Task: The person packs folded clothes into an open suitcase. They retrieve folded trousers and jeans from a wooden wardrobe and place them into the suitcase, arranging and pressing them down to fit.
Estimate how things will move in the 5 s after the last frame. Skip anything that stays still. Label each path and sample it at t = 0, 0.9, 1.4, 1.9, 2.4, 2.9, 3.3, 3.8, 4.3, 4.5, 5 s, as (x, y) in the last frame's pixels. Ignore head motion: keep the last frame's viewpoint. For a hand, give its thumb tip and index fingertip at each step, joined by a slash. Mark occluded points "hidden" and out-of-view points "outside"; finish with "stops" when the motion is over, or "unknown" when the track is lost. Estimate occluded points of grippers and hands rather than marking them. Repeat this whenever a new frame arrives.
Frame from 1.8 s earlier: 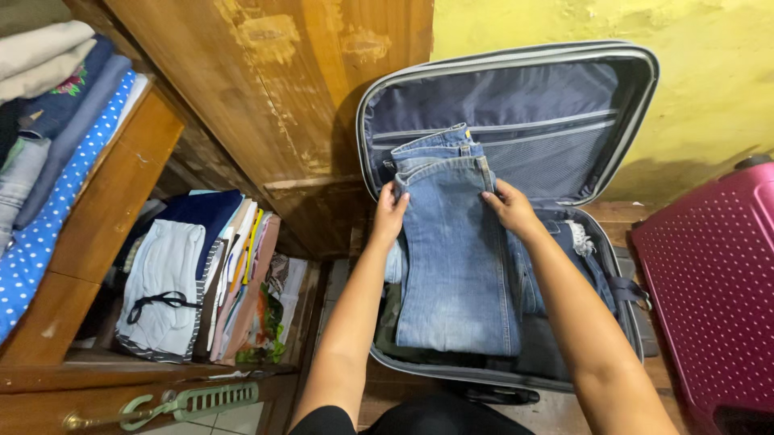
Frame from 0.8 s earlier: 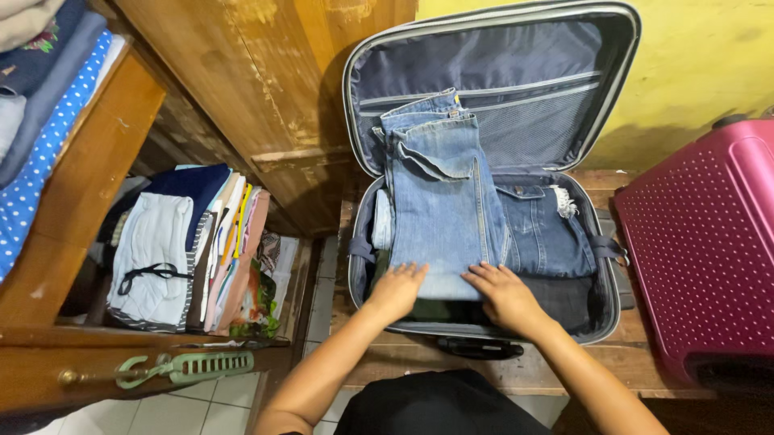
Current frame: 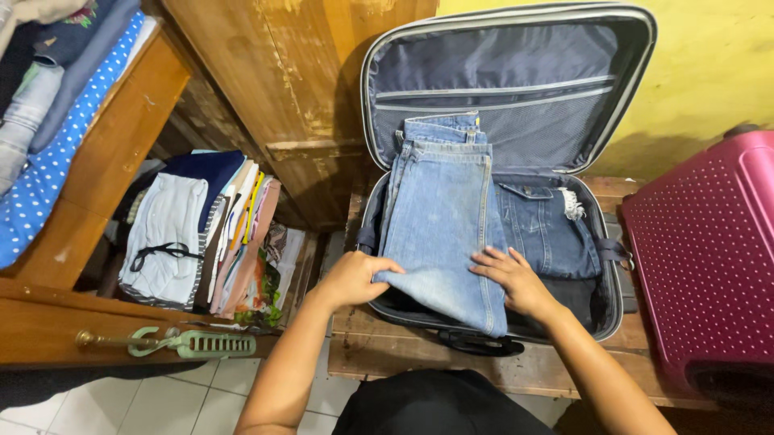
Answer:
medium blue jeans: (443, 224) (446, 194) (437, 194) (429, 209) (427, 272) (420, 238) (424, 236) (426, 238) (428, 237) (425, 240) (420, 240)
left hand: (383, 284)/(398, 270) (396, 221)/(402, 208) (393, 219)/(395, 212) (391, 242)/(359, 187) (379, 302)/(380, 270) (380, 241)/(362, 214) (388, 234)/(390, 218) (386, 237)/(381, 217) (388, 240)/(387, 218) (385, 244)/(384, 224) (384, 236)/(378, 223)
right hand: (503, 293)/(475, 268) (502, 221)/(516, 212) (484, 254)/(467, 225) (485, 272)/(470, 247) (503, 308)/(472, 283) (465, 198)/(466, 183) (427, 288)/(423, 252) (474, 266)/(486, 259) (468, 262)/(476, 254) (472, 256)/(470, 255) (459, 254)/(466, 243)

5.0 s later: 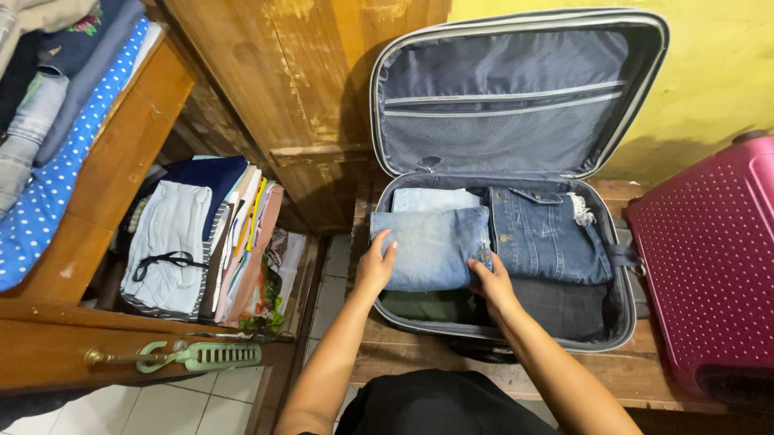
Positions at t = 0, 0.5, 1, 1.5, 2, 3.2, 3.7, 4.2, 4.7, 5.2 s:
medium blue jeans: (431, 248) (447, 186) (436, 208) (432, 206) (445, 203) (434, 201) (438, 207) (444, 202) (445, 204) (447, 209)
left hand: (394, 244)/(388, 230) (403, 199)/(400, 176) (404, 210)/(398, 191) (399, 209)/(397, 184) (440, 217)/(430, 189) (438, 221)/(425, 190) (434, 213)/(416, 187) (438, 211)/(431, 189) stops
right hand: (471, 263)/(477, 251) (472, 228)/(486, 199) (471, 231)/(476, 203) (443, 213)/(449, 189) (489, 202)/(499, 183) (442, 208)/(448, 187) (452, 204)/(461, 188) (468, 209)/(473, 187) (467, 213)/(477, 193) (469, 211)/(478, 190)

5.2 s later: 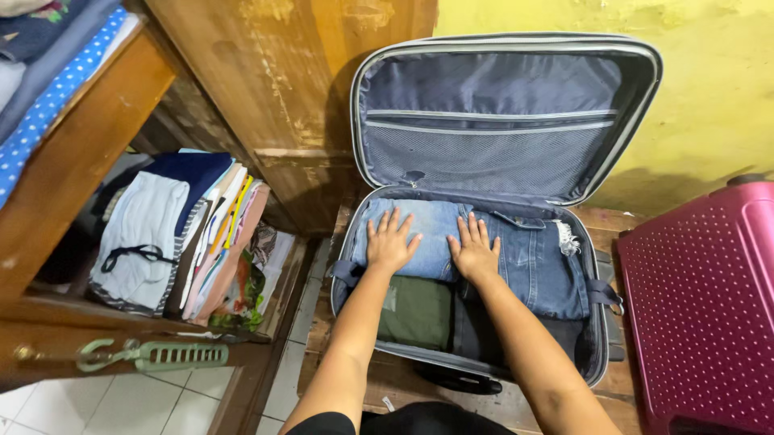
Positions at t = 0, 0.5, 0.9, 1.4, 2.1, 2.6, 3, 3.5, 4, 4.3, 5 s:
medium blue jeans: (421, 239) (390, 244) stops
pale faded jeans: hidden outside outside outside outside outside outside (276, 205) (465, 213) (459, 280) (461, 272)
left hand: (420, 237)/(411, 214) (397, 255)/(389, 223) (297, 241)/(280, 207) (130, 191)/(81, 150) outside outside outside (203, 156)/(222, 147) (432, 264)/(437, 256) (412, 339)/(416, 338) (431, 262)/(411, 241)
right hand: (450, 238)/(462, 217) (406, 241)/(405, 213) (298, 233)/(287, 203) (138, 181)/(108, 145) outside outside outside (317, 126)/(333, 84) (518, 247)/(525, 233) (526, 351)/(497, 339) (500, 274)/(525, 256)

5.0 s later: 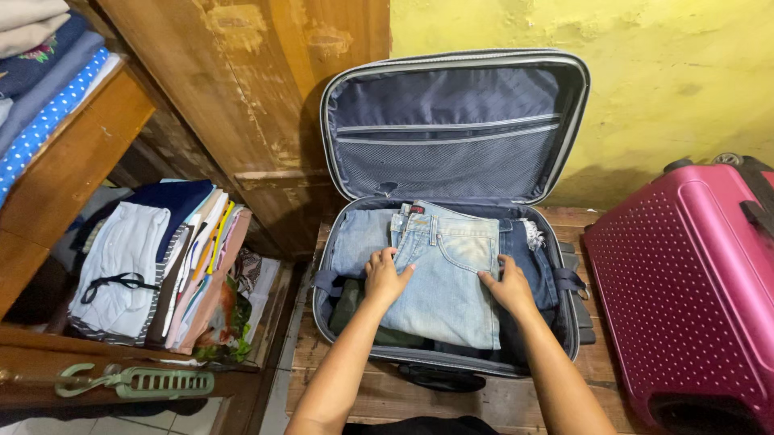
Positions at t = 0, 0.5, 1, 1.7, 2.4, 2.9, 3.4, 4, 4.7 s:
pale faded jeans: (443, 275) (444, 275) (460, 221) (463, 255) (465, 269) (466, 271) (468, 268) (463, 269) (471, 245)
left hand: (412, 268)/(392, 250) (414, 262)/(399, 244) (431, 225)/(425, 199) (417, 272)/(415, 247) (418, 298)/(424, 288) (423, 294)/(429, 293) (420, 343)/(427, 283) (416, 317)/(431, 291) (431, 237)/(411, 210)
right hand: (480, 275)/(503, 255) (480, 272)/(497, 237) (496, 229)/(518, 202) (500, 304)/(495, 283) (503, 328)/(501, 315) (504, 361)/(510, 317) (515, 343)/(512, 322) (506, 325)/(504, 295) (512, 262)/(528, 237)

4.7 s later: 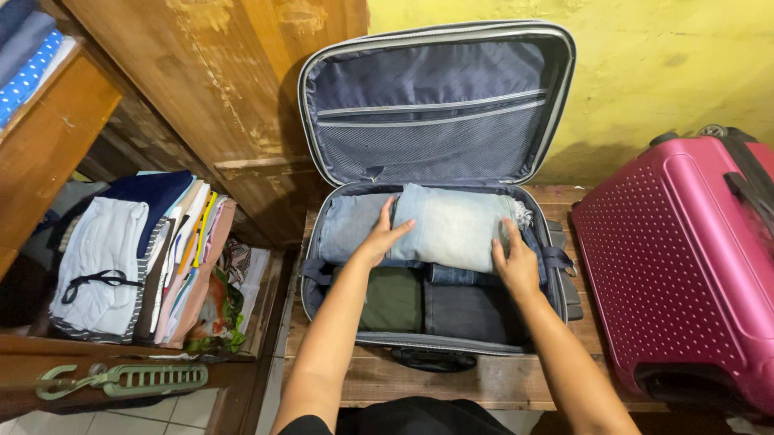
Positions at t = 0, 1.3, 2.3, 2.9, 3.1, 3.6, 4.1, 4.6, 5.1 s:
pale faded jeans: (453, 228) (438, 244) (366, 273) (372, 280) (375, 283) (375, 280) (373, 289) (363, 294) (369, 292)
left hand: (413, 222)/(392, 197) (399, 240)/(387, 224) (324, 287)/(323, 260) (331, 293)/(323, 262) (334, 298)/(326, 267) (337, 289)/(335, 260) (382, 303)/(375, 270) (379, 309)/(372, 275) (375, 310)/(368, 276)
right hand: (495, 243)/(510, 217) (483, 262)/(478, 249) (414, 297)/(409, 280) (427, 305)/(418, 291) (429, 308)/(418, 293) (432, 305)/(410, 282) (430, 309)/(409, 289) (388, 294)/(379, 268) (379, 304)/(374, 272)

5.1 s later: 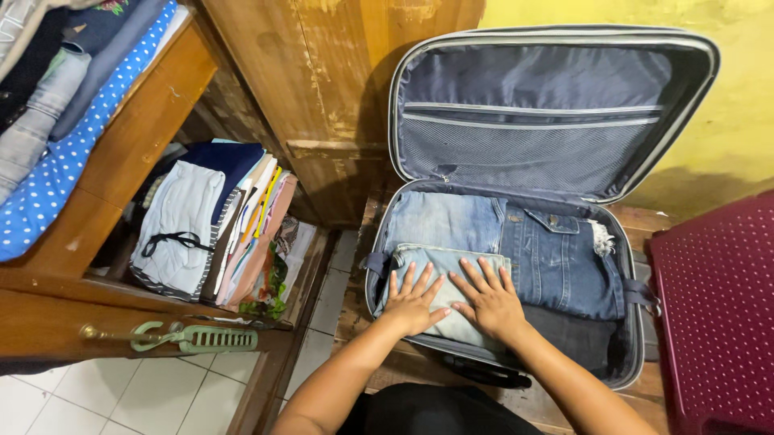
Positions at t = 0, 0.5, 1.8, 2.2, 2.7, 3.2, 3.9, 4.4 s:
pale faded jeans: (447, 294) (448, 289) (446, 283) (448, 286) (448, 285) (426, 296) stops
left hand: (449, 312)/(441, 275) (451, 309)/(443, 272) (424, 232)/(418, 239) (424, 231)/(418, 240) (429, 231)/(420, 234) (371, 210)/(366, 180) (13, 64)/outside (2, 61)/outside
right hand: (453, 306)/(451, 273) (457, 300)/(453, 269) (451, 313)/(437, 282) (460, 270)/(464, 239) (467, 261)/(469, 234) (379, 220)/(374, 190) (40, 59)/outside outside

